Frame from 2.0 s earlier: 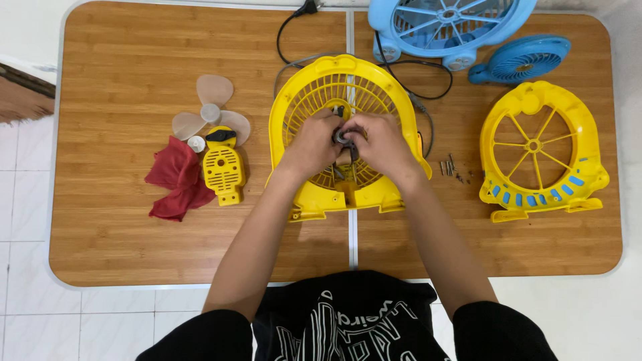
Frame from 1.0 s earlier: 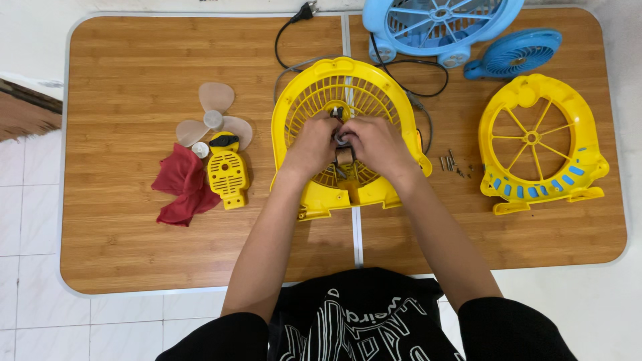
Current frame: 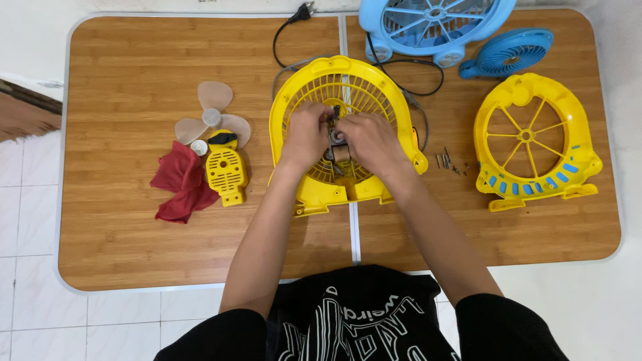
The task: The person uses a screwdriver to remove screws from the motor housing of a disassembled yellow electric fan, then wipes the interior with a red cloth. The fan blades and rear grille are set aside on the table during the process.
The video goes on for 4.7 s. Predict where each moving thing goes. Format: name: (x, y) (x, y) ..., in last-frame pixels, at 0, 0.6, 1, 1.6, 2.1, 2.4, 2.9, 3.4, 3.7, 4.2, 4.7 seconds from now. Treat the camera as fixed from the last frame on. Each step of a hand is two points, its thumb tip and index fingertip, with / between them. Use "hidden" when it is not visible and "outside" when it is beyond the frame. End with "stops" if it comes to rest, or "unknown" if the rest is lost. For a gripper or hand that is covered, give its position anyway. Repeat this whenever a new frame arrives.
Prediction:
left hand: (322, 123)/(330, 112) (323, 128)/(324, 123) (335, 138)/(339, 127) (326, 136)/(338, 129) (326, 135)/(323, 127) (329, 142)/(333, 135) (329, 144)/(329, 137) (324, 146)/(324, 140) (324, 145)/(328, 140) (323, 134)/(336, 127) (340, 142)/(344, 141)
right hand: (346, 136)/(345, 135) (346, 133)/(343, 126) (348, 135)/(342, 132) (355, 139)/(353, 139) (355, 144)/(348, 143) (351, 144)/(347, 141) (352, 144)/(343, 139) (356, 153)/(343, 143) (354, 152)/(341, 141) (350, 148)/(348, 143) (350, 147)/(346, 143)

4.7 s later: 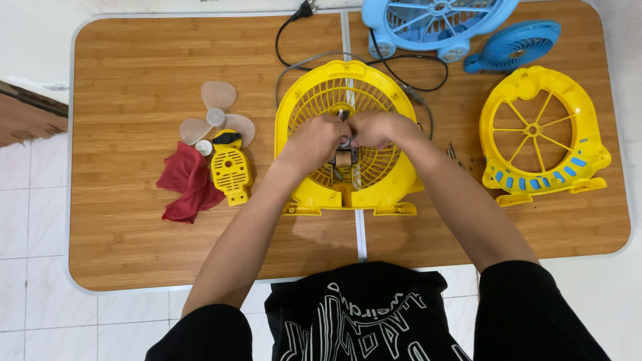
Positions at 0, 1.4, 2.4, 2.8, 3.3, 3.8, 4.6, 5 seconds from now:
black motor bracket: (227, 137) (227, 137) (227, 137) (227, 137) (219, 141) (229, 119) (341, 129) (342, 137)
left hand: (340, 139)/(344, 138) (345, 138)/(342, 135) (255, 118)/(252, 108) (187, 141)/(187, 133) (187, 143)/(183, 136) (200, 129)/(195, 114) (327, 137)/(330, 124) (333, 145)/(337, 131)
right hand: (351, 145)/(347, 141) (350, 145)/(353, 143) (269, 108)/(259, 99) (216, 133)/(213, 127) (224, 136)/(222, 133) (226, 122)/(225, 114) (350, 135)/(347, 124) (356, 143)/(353, 132)

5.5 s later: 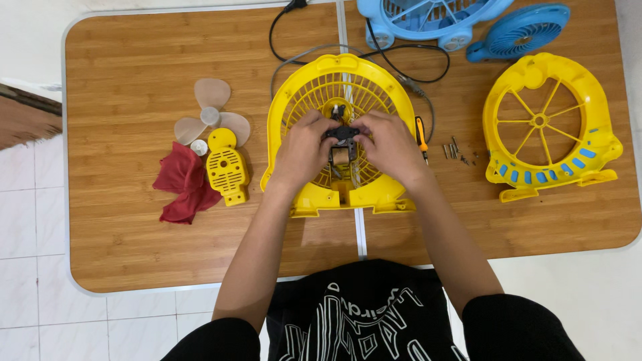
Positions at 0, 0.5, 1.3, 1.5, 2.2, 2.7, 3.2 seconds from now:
right hand: (357, 137)/(354, 126) (355, 138)/(354, 127) (351, 141)/(349, 130) (351, 140)/(349, 130) (344, 138)/(348, 134) (341, 136)/(346, 129) (340, 138)/(341, 130)

